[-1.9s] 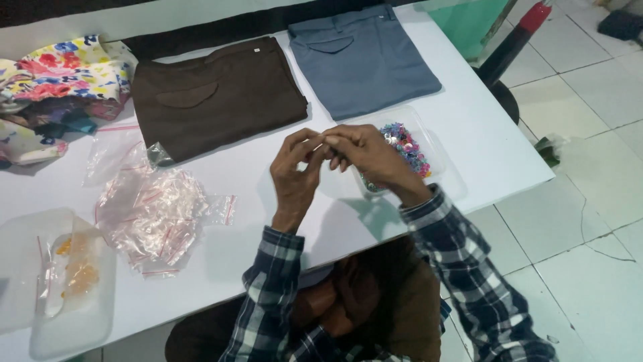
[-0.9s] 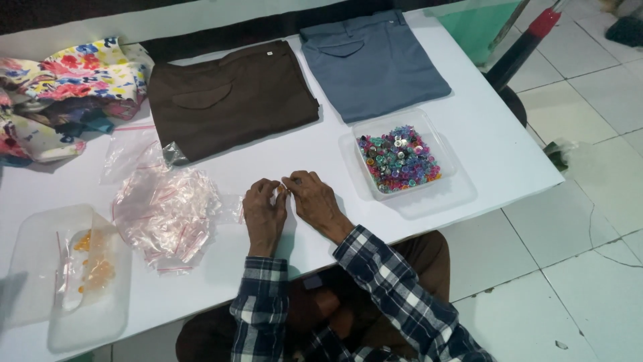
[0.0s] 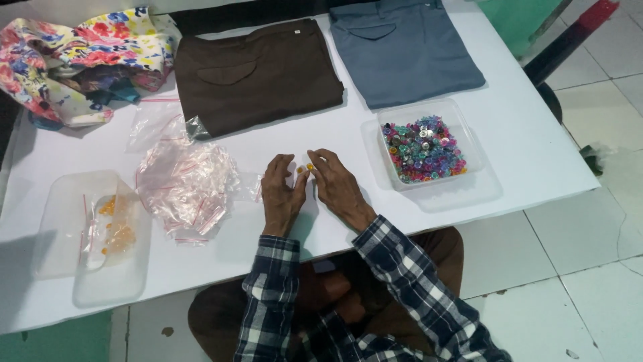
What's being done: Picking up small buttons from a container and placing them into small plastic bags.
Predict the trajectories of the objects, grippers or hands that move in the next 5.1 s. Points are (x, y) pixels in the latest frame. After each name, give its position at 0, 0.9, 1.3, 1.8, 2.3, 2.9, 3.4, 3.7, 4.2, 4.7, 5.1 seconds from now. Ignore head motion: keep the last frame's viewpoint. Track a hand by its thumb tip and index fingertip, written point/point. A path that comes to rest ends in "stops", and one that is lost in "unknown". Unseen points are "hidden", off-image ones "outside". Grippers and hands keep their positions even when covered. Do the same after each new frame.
left hand: (307, 171)/(294, 157) (407, 173)/(420, 164) (402, 168)/(417, 155) (406, 166)/(417, 149) (411, 150)/(419, 131) (409, 140)/(415, 133) (409, 140)/(415, 131) (413, 138)/(422, 132) (409, 144)/(417, 134) (420, 141)/(429, 132) (425, 143)/(434, 134)
right hand: (314, 170)/(309, 155) (450, 165)/(433, 161) (453, 152)/(435, 147) (437, 158)/(434, 152) (438, 139)/(430, 140) (426, 130)/(420, 123) (438, 139)/(433, 133) (436, 138)/(431, 129) (428, 142)/(427, 138) (433, 140)/(422, 135) (433, 139)/(424, 140)

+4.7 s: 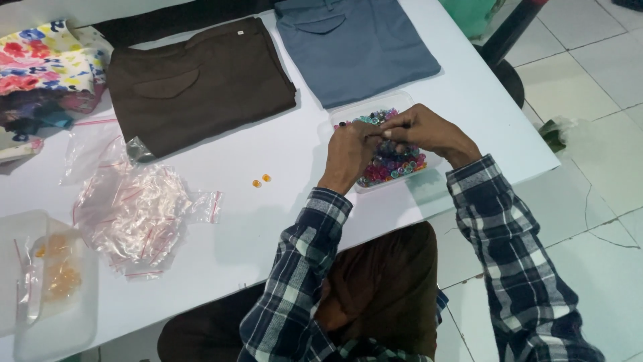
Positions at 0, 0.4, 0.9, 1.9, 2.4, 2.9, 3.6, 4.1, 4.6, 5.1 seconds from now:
left hand: (374, 138)/(382, 128) (379, 140)/(387, 130) (381, 143)/(385, 134) (378, 145)/(382, 137) (378, 143)/(386, 135) (380, 140)/(386, 131) (261, 187)/(260, 181) (258, 194)/(250, 181) (259, 191)/(254, 177) (259, 189)/(254, 174)
right hand: (386, 136)/(376, 132) (386, 135)/(378, 137) (402, 148)/(396, 142) (395, 140)/(392, 139) (389, 129)/(385, 136) (384, 133)/(380, 135) (263, 185)/(260, 178) (265, 191)/(261, 175) (270, 188)/(263, 165) (268, 188)/(261, 168)

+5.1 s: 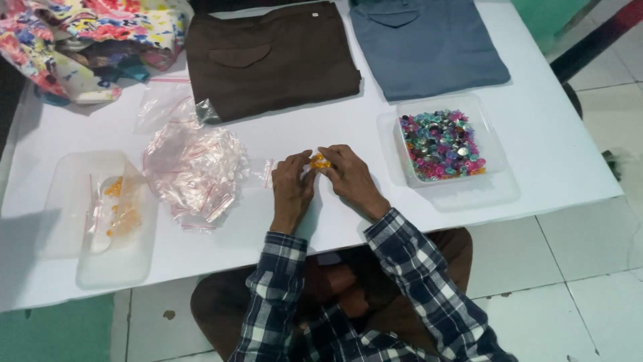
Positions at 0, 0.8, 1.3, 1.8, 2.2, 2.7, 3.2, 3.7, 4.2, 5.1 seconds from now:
left hand: (313, 169)/(311, 153) (432, 160)/(439, 155) (423, 160)/(427, 149) (425, 143)/(433, 134) (416, 142)/(426, 139) (429, 142)/(441, 131) (410, 142)/(416, 140) (418, 142)/(422, 142) (434, 132)/(444, 130) (431, 137)/(441, 132)
right hand: (322, 169)/(319, 149) (475, 143)/(470, 134) (459, 166)/(448, 160) (458, 142)/(447, 135) (452, 162)/(447, 151) (457, 130)/(451, 137) (433, 157)/(426, 146) (452, 136)/(444, 132) (454, 136)/(446, 131) (432, 158)/(425, 156)

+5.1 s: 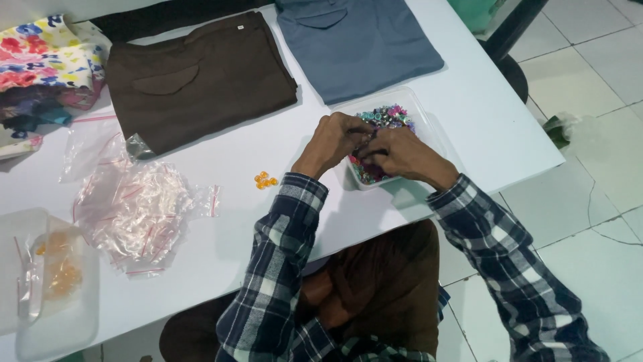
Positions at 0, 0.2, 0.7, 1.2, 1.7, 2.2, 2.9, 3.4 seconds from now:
small orange button: hidden hidden hidden hidden (373, 131) hidden hidden (271, 197)
left hand: (364, 138)/(373, 131) (362, 137)/(372, 133) (369, 137)/(376, 126) (373, 137)/(376, 124) (372, 136)/(374, 125) (314, 181)/(313, 174) (266, 201)/(264, 195) (257, 205)/(246, 196)
right hand: (370, 159)/(364, 157) (360, 166)/(360, 160) (380, 141)/(377, 129) (383, 138)/(374, 124) (378, 139)/(371, 123) (321, 178)/(310, 169) (263, 198)/(257, 193) (268, 203)/(266, 181)

